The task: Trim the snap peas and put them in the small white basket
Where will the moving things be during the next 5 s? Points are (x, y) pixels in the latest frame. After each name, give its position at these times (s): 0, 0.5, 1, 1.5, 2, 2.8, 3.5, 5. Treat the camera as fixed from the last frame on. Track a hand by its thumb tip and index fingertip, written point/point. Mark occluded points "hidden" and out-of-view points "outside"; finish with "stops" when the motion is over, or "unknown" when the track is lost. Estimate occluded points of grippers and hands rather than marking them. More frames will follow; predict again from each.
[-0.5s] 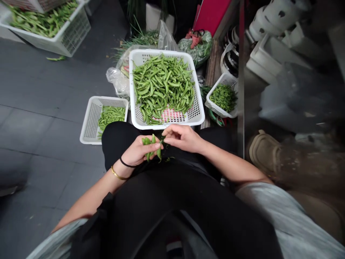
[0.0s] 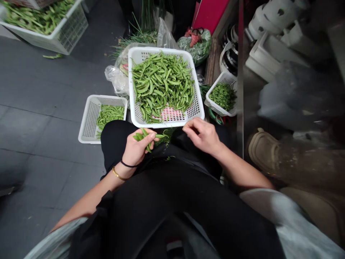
bunch of green snap peas: (146, 139) (157, 147) (149, 140) (146, 138) (151, 137) (150, 145) (156, 144) (141, 138)
left hand: (157, 134)/(156, 134) (168, 150)/(164, 150) (157, 136)/(157, 136) (156, 135)/(155, 136) (159, 131)/(161, 133) (158, 142)/(162, 144) (161, 136)/(162, 140) (151, 134)/(153, 129)
right hand: (182, 131)/(183, 133) (165, 143)/(170, 149) (178, 123)/(176, 120) (172, 111)/(171, 112) (166, 145)/(159, 144) (169, 130)/(166, 127) (163, 129)/(166, 133) (173, 126)/(163, 117)

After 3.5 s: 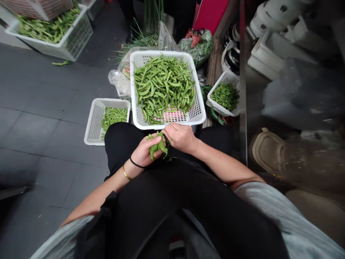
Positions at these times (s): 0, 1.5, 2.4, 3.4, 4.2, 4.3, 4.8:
bunch of green snap peas: (157, 145) (143, 140) (154, 147) (148, 139) (129, 131) (102, 119) hidden
left hand: (162, 138)/(163, 141) (152, 135)/(154, 131) (162, 137)/(161, 143) (156, 133)/(154, 134) (136, 124)/(133, 129) (107, 112)/(104, 115) (96, 109)/(88, 104)
right hand: (165, 131)/(167, 135) (174, 127)/(165, 119) (161, 132)/(167, 135) (171, 137)/(171, 131) (171, 136)/(170, 138) (176, 142)/(173, 140) (162, 106)/(167, 111)

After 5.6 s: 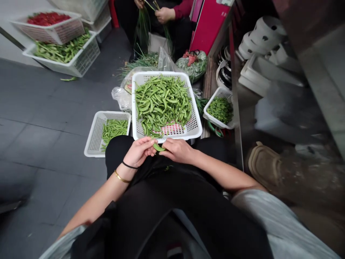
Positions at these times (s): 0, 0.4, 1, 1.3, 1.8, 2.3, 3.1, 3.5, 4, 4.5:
bunch of green snap peas: (158, 147) (160, 161) (163, 158) (146, 147) (153, 152) (158, 156) (148, 151) (153, 154) (137, 151) (142, 149)
left hand: (158, 143)/(158, 143) (163, 156)/(165, 155) (165, 164)/(166, 165) (148, 139)/(152, 140) (149, 138)/(152, 143) (161, 147)/(163, 151) (149, 147)/(152, 147) (164, 157)/(161, 161) (141, 138)/(143, 142) (147, 144)/(150, 142)
right hand: (159, 155)/(163, 152) (167, 161)/(168, 166) (164, 158)/(169, 162) (169, 150)/(169, 156) (164, 118)/(170, 120) (161, 154)/(166, 157) (166, 154)/(166, 146) (159, 151)/(161, 153) (181, 163)/(178, 156) (167, 128)/(169, 130)

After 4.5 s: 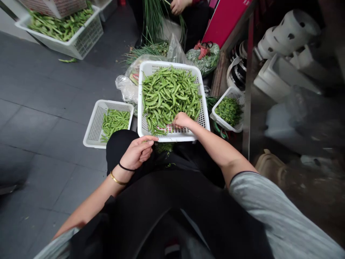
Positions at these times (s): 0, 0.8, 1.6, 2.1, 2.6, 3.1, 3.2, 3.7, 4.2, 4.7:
bunch of green snap peas: (149, 147) (159, 144) (160, 161) (160, 162) (153, 150) (159, 156) (155, 154) (157, 157) (156, 166) (162, 168)
green snap pea pod: hidden hidden (184, 143) hidden hidden hidden hidden (173, 152) (169, 161) (170, 176)
left hand: (154, 143)/(157, 140) (171, 146)/(167, 144) (168, 151)/(169, 153) (169, 153)/(168, 157) (161, 150)/(158, 148) (171, 159)/(168, 162) (160, 150)/(157, 153) (171, 160)/(167, 154) (168, 159)/(171, 160) (168, 173)/(169, 172)
right hand: (172, 125)/(174, 128) (168, 145)/(173, 150) (173, 147)/(173, 141) (168, 150)/(171, 154) (172, 157)/(170, 151) (167, 153)/(168, 155) (173, 152)/(173, 154) (173, 142)/(165, 129) (167, 148)/(169, 152) (170, 168)/(165, 162)

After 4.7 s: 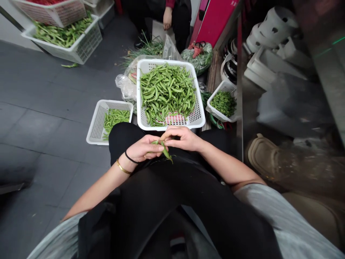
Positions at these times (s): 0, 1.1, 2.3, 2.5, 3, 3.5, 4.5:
bunch of green snap peas: (159, 146) (146, 141) (134, 126) (134, 127) (153, 121) (156, 140) (149, 132)
green snap pea pod: (166, 153) (159, 144) hidden hidden hidden hidden hidden
green snap pea pod: hidden hidden hidden hidden hidden (181, 133) (173, 141)
left hand: (164, 149)/(166, 150) (159, 147)/(158, 132) (143, 124)/(143, 124) (144, 124)/(143, 125) (166, 122)/(161, 122) (168, 141)/(168, 141) (158, 132)/(157, 129)
right hand: (165, 145)/(161, 141) (165, 146)/(170, 148) (156, 120)/(163, 120) (162, 118)/(166, 118) (163, 131)/(169, 132) (168, 135)/(168, 135) (167, 142)/(168, 144)

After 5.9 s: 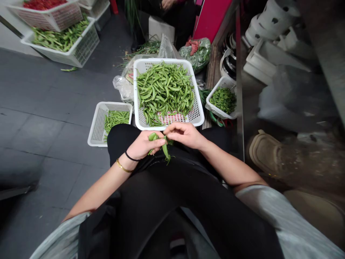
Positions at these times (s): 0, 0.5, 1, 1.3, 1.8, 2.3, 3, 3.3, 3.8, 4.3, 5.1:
bunch of green snap peas: (154, 140) (142, 133) (150, 139) (155, 139) (148, 137) (146, 136) (154, 142) (149, 138) (152, 141) (144, 147) (143, 154)
green snap pea pod: (165, 150) (159, 134) (164, 142) hidden hidden hidden hidden hidden hidden hidden hidden
left hand: (166, 141)/(162, 143) (154, 129)/(151, 130) (161, 141)/(159, 136) (170, 142)/(163, 143) (155, 137)/(155, 134) (159, 132)/(159, 131) (161, 135)/(162, 137) (158, 135)/(159, 134) (164, 142)/(161, 141) (143, 153)/(150, 151) (138, 161)/(155, 143)
right hand: (169, 135)/(167, 133) (188, 128)/(190, 131) (170, 144)/(176, 148) (164, 138)/(169, 144) (169, 117)/(176, 120) (169, 126)/(170, 130) (170, 136)/(172, 139) (175, 144)/(174, 134) (170, 138)/(172, 140) (155, 151)/(149, 143) (149, 150)/(149, 150)

